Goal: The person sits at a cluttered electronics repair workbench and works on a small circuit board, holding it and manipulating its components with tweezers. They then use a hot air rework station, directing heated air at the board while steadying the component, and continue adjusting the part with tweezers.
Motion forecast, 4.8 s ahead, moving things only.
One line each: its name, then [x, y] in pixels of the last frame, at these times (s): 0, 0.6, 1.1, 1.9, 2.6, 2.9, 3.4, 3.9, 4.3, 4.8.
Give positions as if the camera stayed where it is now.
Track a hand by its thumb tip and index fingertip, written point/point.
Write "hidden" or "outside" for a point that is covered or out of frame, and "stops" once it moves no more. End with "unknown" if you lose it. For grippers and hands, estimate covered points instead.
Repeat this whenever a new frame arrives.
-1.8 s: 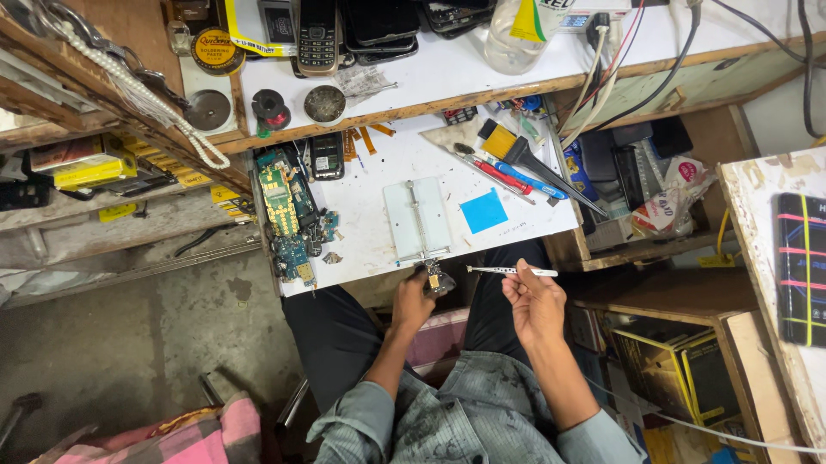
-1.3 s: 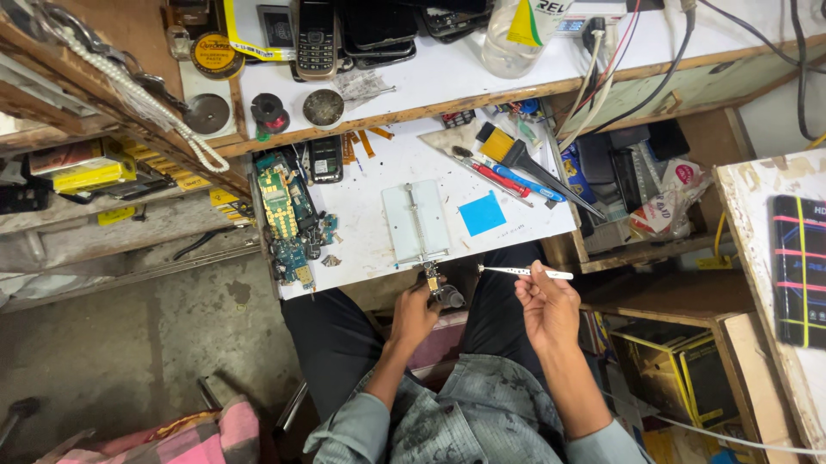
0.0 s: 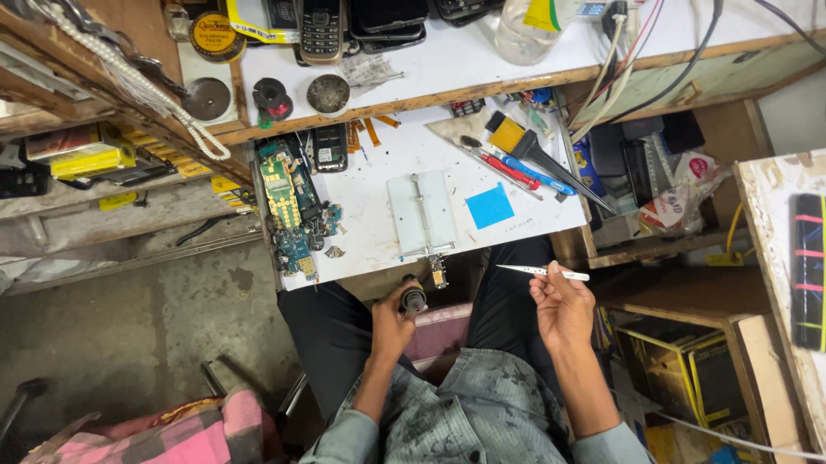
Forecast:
metal tweezers: [543, 271] [555, 261] [505, 217] [498, 221] stops
black and yellow hot air gun: [413, 300] [423, 299] [428, 299] [444, 304] [442, 303] [442, 302] [443, 303] [450, 306] [457, 306] [486, 308]
left hand: [417, 303]/[420, 278] [431, 303]/[425, 278] [435, 307]/[429, 279] [442, 310]/[439, 286] [443, 309]/[439, 284] [442, 308]/[439, 284] [442, 310]/[439, 282] [446, 312]/[449, 285] [452, 314]/[453, 286] [494, 326]/[482, 294]
right hand: [556, 260]/[550, 260] [571, 258]/[564, 255] [519, 226]/[522, 220] outside outside outside outside outside outside [610, 229]/[608, 243]

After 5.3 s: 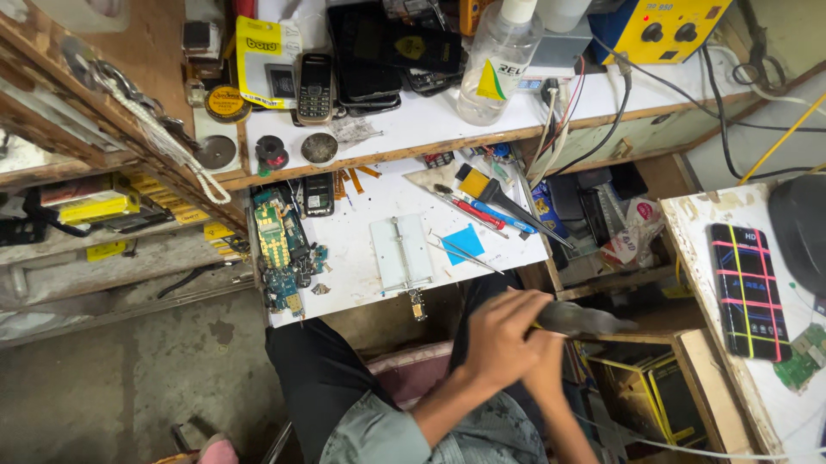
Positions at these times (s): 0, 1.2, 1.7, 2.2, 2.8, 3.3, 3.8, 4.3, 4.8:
black and yellow hot air gun: [558, 318] [635, 138] outside outside outside [601, 19] stops
left hand: [551, 328]/[545, 293] [479, 366]/[475, 361] [468, 355]/[464, 349] [457, 349]/[453, 344] [451, 347]/[450, 345] [366, 308]/[378, 308] [358, 300]/[372, 304] stops
right hand: [516, 327]/[526, 298] [594, 155]/[627, 145] [616, 12]/outside outside [626, 5]/outside outside outside [665, 113]/[657, 125] [569, 224]/[562, 240]

